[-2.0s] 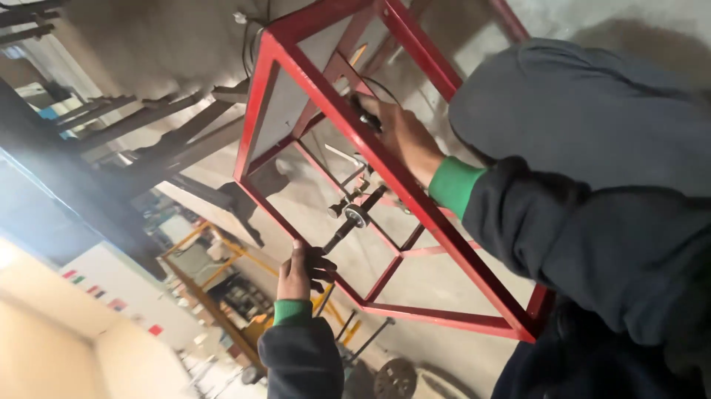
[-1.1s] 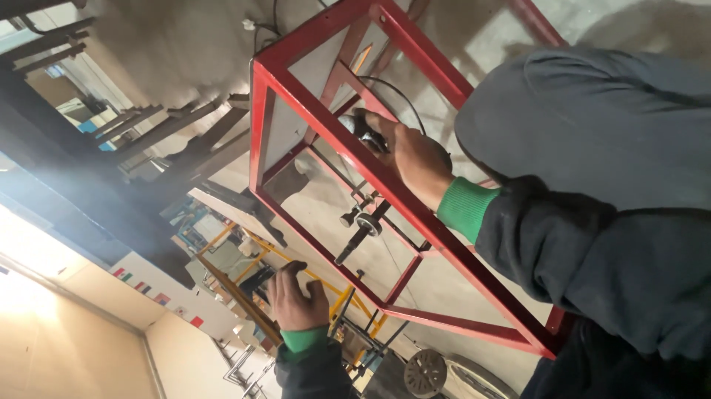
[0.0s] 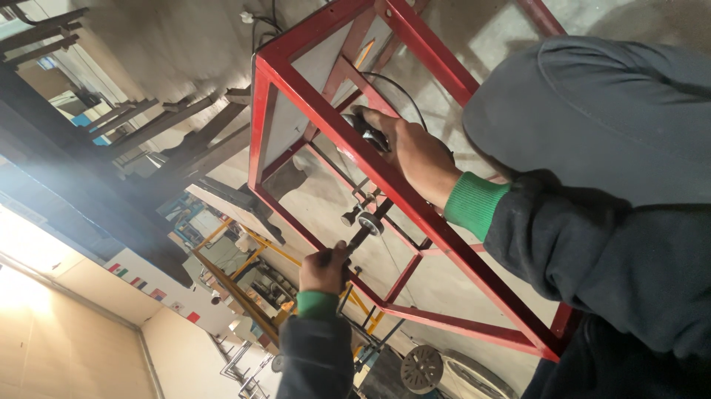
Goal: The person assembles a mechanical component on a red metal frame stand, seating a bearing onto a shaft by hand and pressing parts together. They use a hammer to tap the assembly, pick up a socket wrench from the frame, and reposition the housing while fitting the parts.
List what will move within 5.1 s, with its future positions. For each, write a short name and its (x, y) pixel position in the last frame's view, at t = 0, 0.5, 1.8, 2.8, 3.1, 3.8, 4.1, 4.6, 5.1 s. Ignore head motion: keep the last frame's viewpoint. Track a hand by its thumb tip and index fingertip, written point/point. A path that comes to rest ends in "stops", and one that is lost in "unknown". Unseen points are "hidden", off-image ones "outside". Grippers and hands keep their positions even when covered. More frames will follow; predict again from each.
small steel hammer: (369, 131) (379, 126) (390, 127) (387, 133) (385, 132) (356, 149) (371, 190) (367, 195) (365, 192)
motor shaft with bearing: (369, 225) (371, 224) (371, 224) (371, 224) (371, 224) (362, 221) (358, 218) stops
left hand: (344, 244)/(346, 261) (321, 283)/(310, 259) (326, 282)/(325, 276) (325, 272)/(322, 254) (326, 267)/(322, 255) (344, 236)/(349, 252) (336, 232)/(343, 254) (339, 242)/(336, 247) (335, 240)/(331, 250)
right hand: (375, 145)/(366, 113) (385, 132)/(368, 107) (386, 134)/(371, 110) (374, 149)/(371, 109) (367, 147)/(370, 106) (363, 165)/(358, 141) (369, 207)/(358, 171) (362, 209)/(350, 181) (360, 203)/(347, 174)

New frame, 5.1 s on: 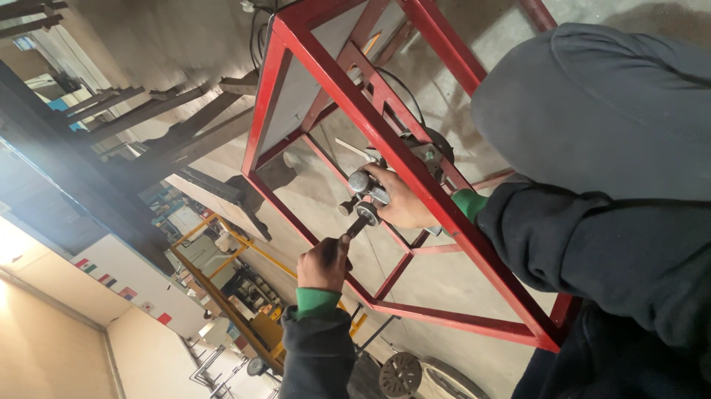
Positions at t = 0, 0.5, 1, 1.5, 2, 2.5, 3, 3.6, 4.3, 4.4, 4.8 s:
small steel hammer: (375, 192) (378, 195) (379, 199) (383, 204) (387, 205) (391, 206) (427, 212) (434, 219) (436, 195) (435, 191) (450, 230)
motor shaft with bearing: (366, 215) (368, 218) (370, 223) (374, 227) (375, 229) (380, 242) (372, 247) stops
left hand: (347, 239)/(343, 250) (350, 245)/(342, 243) (355, 250)/(346, 253) (353, 253)/(355, 262) (312, 266)/(321, 248) (373, 252)/(388, 241) (335, 257)/(346, 257) (359, 287)/(346, 256) (427, 311)/(438, 289) (419, 314)/(419, 297) (408, 337)/(403, 334)
right hand: (371, 202)/(358, 175) (367, 205)/(359, 182) (373, 211)/(361, 185) (376, 212)/(365, 190) (374, 213)/(365, 197) (378, 222)/(370, 192) (412, 226)/(414, 196) (423, 228)/(428, 200) (424, 208)/(421, 193) (426, 204)/(423, 186) (456, 235)/(433, 209)

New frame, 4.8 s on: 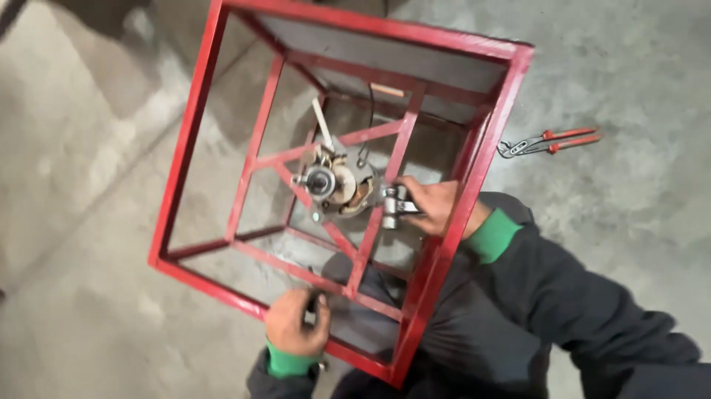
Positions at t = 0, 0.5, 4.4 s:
small steel hammer: (404, 207) (539, 222) hidden
left hand: (318, 298)/(316, 294) (317, 302)/(310, 297) (225, 224)/(227, 226)
right hand: (407, 215)/(399, 177) (527, 235)/(537, 222) outside

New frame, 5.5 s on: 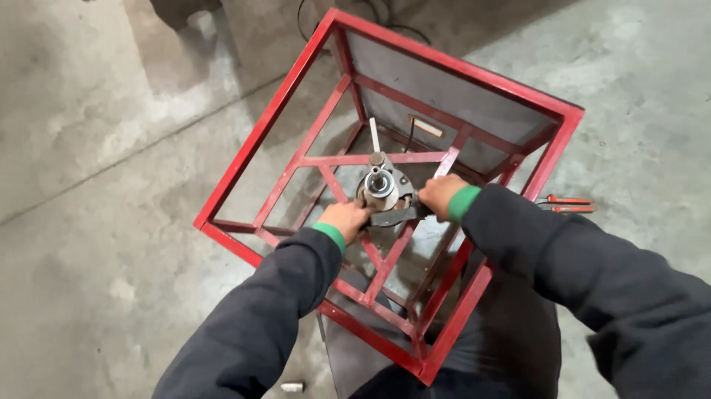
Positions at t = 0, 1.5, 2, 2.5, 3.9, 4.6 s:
dark metal bracket: (394, 216) (390, 204) stops
left hand: (361, 234)/(365, 218) (349, 217)/(351, 201) (354, 214)/(350, 200) (359, 209)/(349, 201) stops
right hand: (442, 218)/(432, 205) (433, 198)/(441, 182) (428, 200)/(438, 187) (424, 201)/(434, 190) stops

